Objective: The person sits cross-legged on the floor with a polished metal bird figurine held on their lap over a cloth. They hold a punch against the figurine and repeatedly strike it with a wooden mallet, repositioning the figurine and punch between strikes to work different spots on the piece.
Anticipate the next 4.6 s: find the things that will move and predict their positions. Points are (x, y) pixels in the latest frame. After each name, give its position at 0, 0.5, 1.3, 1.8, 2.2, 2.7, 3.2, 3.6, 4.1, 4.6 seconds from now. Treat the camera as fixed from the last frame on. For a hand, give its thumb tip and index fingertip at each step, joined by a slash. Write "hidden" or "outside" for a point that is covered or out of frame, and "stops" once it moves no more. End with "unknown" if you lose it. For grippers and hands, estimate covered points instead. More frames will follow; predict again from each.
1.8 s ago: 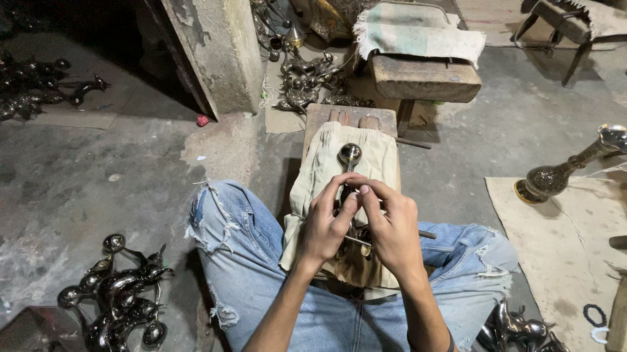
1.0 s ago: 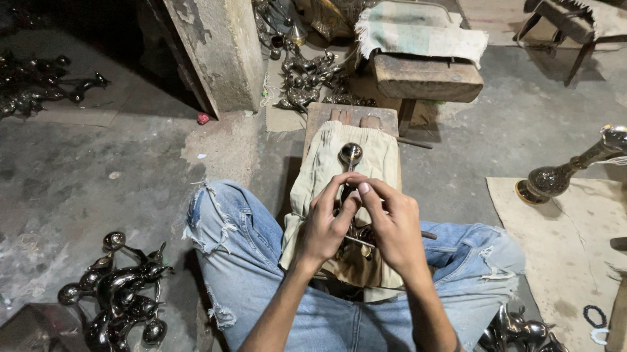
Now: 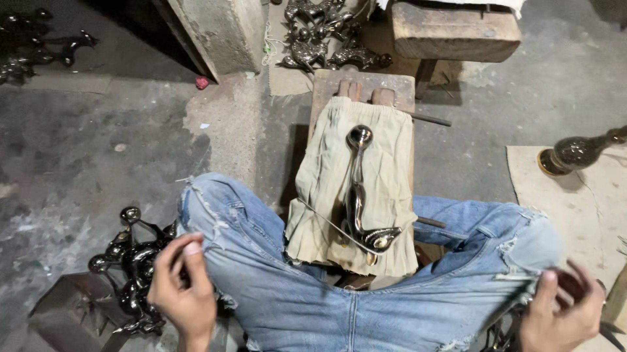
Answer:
steel punch: hidden hidden hidden (312, 143) (359, 151) (376, 151) (375, 149) (368, 149) (358, 150) (353, 154)
wooden mallet stick: hidden hidden (571, 275) (551, 174) (466, 123) (446, 114) (454, 97) (434, 89) (391, 103) (378, 73)
left hand: (192, 244)/(186, 233) (263, 306)/(262, 305) (251, 258)/(249, 252) (325, 163)/(306, 122) (365, 164)/(369, 150) (376, 173)/(385, 152) (377, 168)/(387, 151) (371, 166)/(378, 150) (367, 165)/(366, 154) (363, 167)/(360, 154)
right hand: (549, 270)/(571, 264) (502, 296)/(506, 299) (598, 278)/(561, 261) (539, 171)/(538, 159) (442, 164)/(449, 139) (429, 150)/(434, 130) (445, 144)/(436, 108) (443, 138)/(413, 107) (409, 119)/(379, 77) (403, 111)/(370, 97)

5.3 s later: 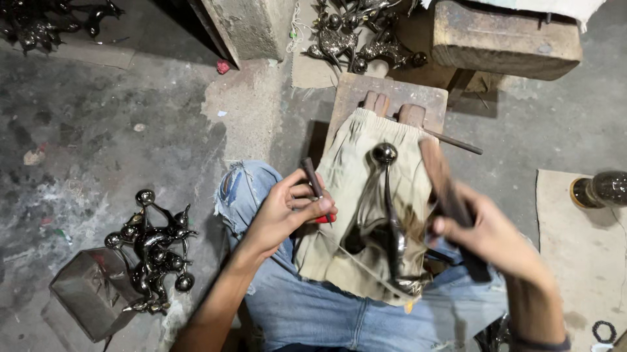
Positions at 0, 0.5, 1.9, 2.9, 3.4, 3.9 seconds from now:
polished dark metal figurine: (391, 231) (387, 223) (357, 241) (352, 223) stops
steel punch: (317, 188) (340, 202) (337, 198) (341, 162) (377, 168) (365, 169)
wooden mallet stick: (453, 207) (444, 231) (388, 231) (537, 251) (546, 219) (476, 142)
left hand: (328, 204)/(324, 186) (345, 224)/(347, 205) (336, 215)/(342, 193) (352, 185)/(352, 165) (376, 190)/(382, 180) (366, 186)/(374, 179)
right hand: (429, 227)/(421, 192) (415, 247)/(421, 217) (364, 278)/(361, 221) (495, 247)/(514, 245) (519, 223)/(552, 205) (450, 161)/(463, 138)

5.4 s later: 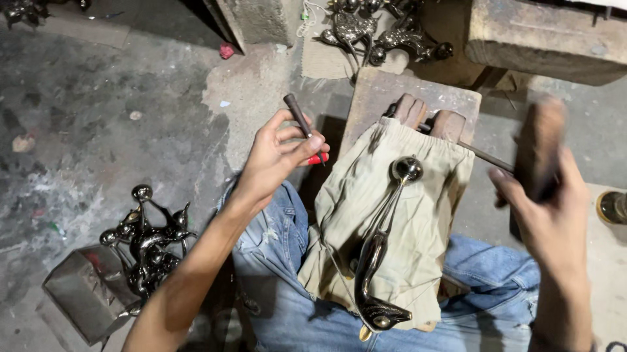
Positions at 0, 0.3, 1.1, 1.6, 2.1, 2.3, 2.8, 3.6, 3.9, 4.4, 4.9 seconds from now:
polished dark metal figurine: (373, 250) (373, 250) (373, 250) (373, 250) (373, 250) (373, 250) (373, 250) (373, 250) (373, 250) (399, 251) (398, 248)
steel punch: (305, 127) (376, 170) (423, 204) (432, 208) (435, 216) (432, 221) (385, 180) (378, 189) (376, 189) (298, 210) (340, 249)
wooden mallet stick: (538, 161) (548, 253) (548, 177) (554, 191) (559, 225) (573, 208) (548, 176) (430, 98) (415, 128) (480, 291) (446, 283)
left hand: (320, 138)/(313, 122) (380, 193)/(384, 169) (416, 227)/(424, 215) (417, 232)/(437, 218) (414, 231)/(435, 231) (408, 237)/(426, 240) (393, 201)/(400, 187) (386, 207)/(387, 197) (388, 211)/(386, 198) (315, 232)/(313, 216) (343, 272)/(341, 242)
right hand: (494, 176)/(521, 146) (517, 252)/(543, 258) (510, 202)/(532, 192) (509, 206)/(551, 161) (531, 205)/(561, 177) (533, 230)/(542, 204) (502, 198)/(534, 161) (428, 145)/(424, 114) (440, 153)/(410, 114) (481, 329)/(470, 269) (423, 311)/(438, 275)

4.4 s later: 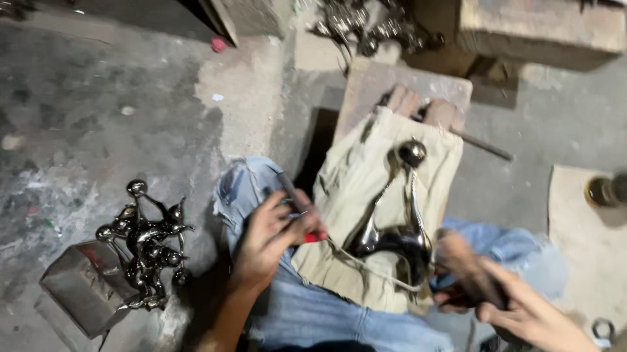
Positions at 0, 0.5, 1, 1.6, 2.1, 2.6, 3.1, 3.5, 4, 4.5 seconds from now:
polished dark metal figurine: (394, 238) (393, 233) (377, 260) (351, 251) (360, 248) (363, 260) (372, 244) stops
steel punch: (294, 198) (336, 236) (333, 264) (295, 254) (334, 279) (349, 296) (316, 278) (357, 179) (407, 184) (419, 193)
wooden mallet stick: (472, 274) (439, 267) (407, 266) (339, 216) (427, 258) outside (456, 276) (564, 270) (554, 213) (569, 222)
left hand: (311, 220)/(308, 204) (340, 259)/(337, 230) (340, 269)/(346, 240) (309, 266)/(310, 245) (331, 283)/(337, 269) (350, 290)/(353, 282) (337, 282)/(341, 270) (368, 203)/(370, 188) (400, 213)/(413, 192) (404, 217)/(418, 208)
right hand: (474, 309)/(463, 253) (418, 294)/(432, 259) (394, 299)/(407, 266) (346, 245)/(347, 210) (384, 271)/(390, 255) (406, 302)/(446, 318) (410, 291)/(421, 268) (538, 240)/(551, 246) (521, 215)/(536, 216) (541, 195)/(550, 178)

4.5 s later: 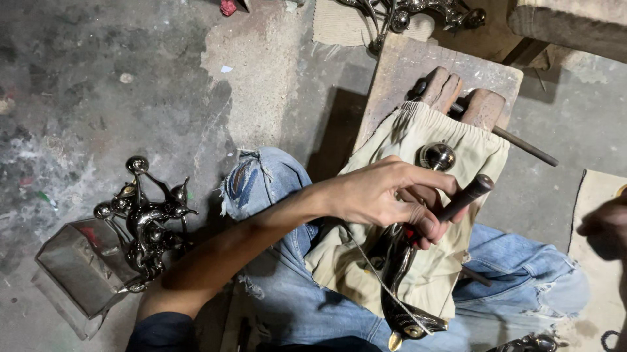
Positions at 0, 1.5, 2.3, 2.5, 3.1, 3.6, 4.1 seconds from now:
steel punch: (458, 203) (407, 181) (401, 182) (415, 186) (431, 189) (425, 188) (407, 182)
wooden mallet stick: (609, 240) (472, 109) (450, 131) (494, 83) (571, 99) (589, 96) (508, 53)
left hand: (437, 229)/(455, 219) (414, 203)/(414, 189) (412, 204)/(410, 191) (422, 208)/(424, 192) (417, 216)/(434, 204) (417, 210)/(428, 204) (417, 208)/(416, 193)
right hand: (582, 207)/(592, 188) (493, 139)/(496, 93) (488, 157)/(450, 103) (498, 145)/(493, 95) (532, 169)/(516, 129) (524, 130)/(574, 88) (510, 138)/(492, 105)

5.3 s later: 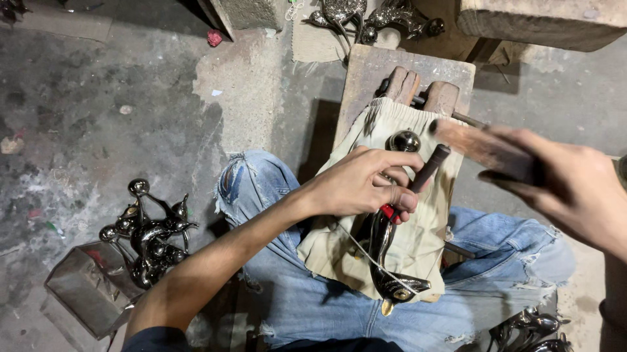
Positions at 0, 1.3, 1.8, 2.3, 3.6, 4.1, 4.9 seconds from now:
steel punch: (423, 176) (416, 210) (379, 171) (379, 170) (405, 179) (393, 179) (376, 176)
wooden mallet stick: (490, 153) (587, 189) (550, 111) (418, 118) (462, 126) (465, 135) (430, 118)
left hand: (420, 204)/(428, 184) (397, 228)/(418, 223) (387, 190)/(388, 172) (387, 189)/(389, 173) (390, 194)/(415, 184) (387, 194)/(400, 193) (389, 194)/(385, 181)
right hand: (503, 171)/(514, 137) (547, 212)/(557, 217) (501, 159)/(525, 127) (447, 124)/(408, 88) (501, 144)/(483, 87) (495, 154)/(484, 87) (464, 126)/(445, 81)

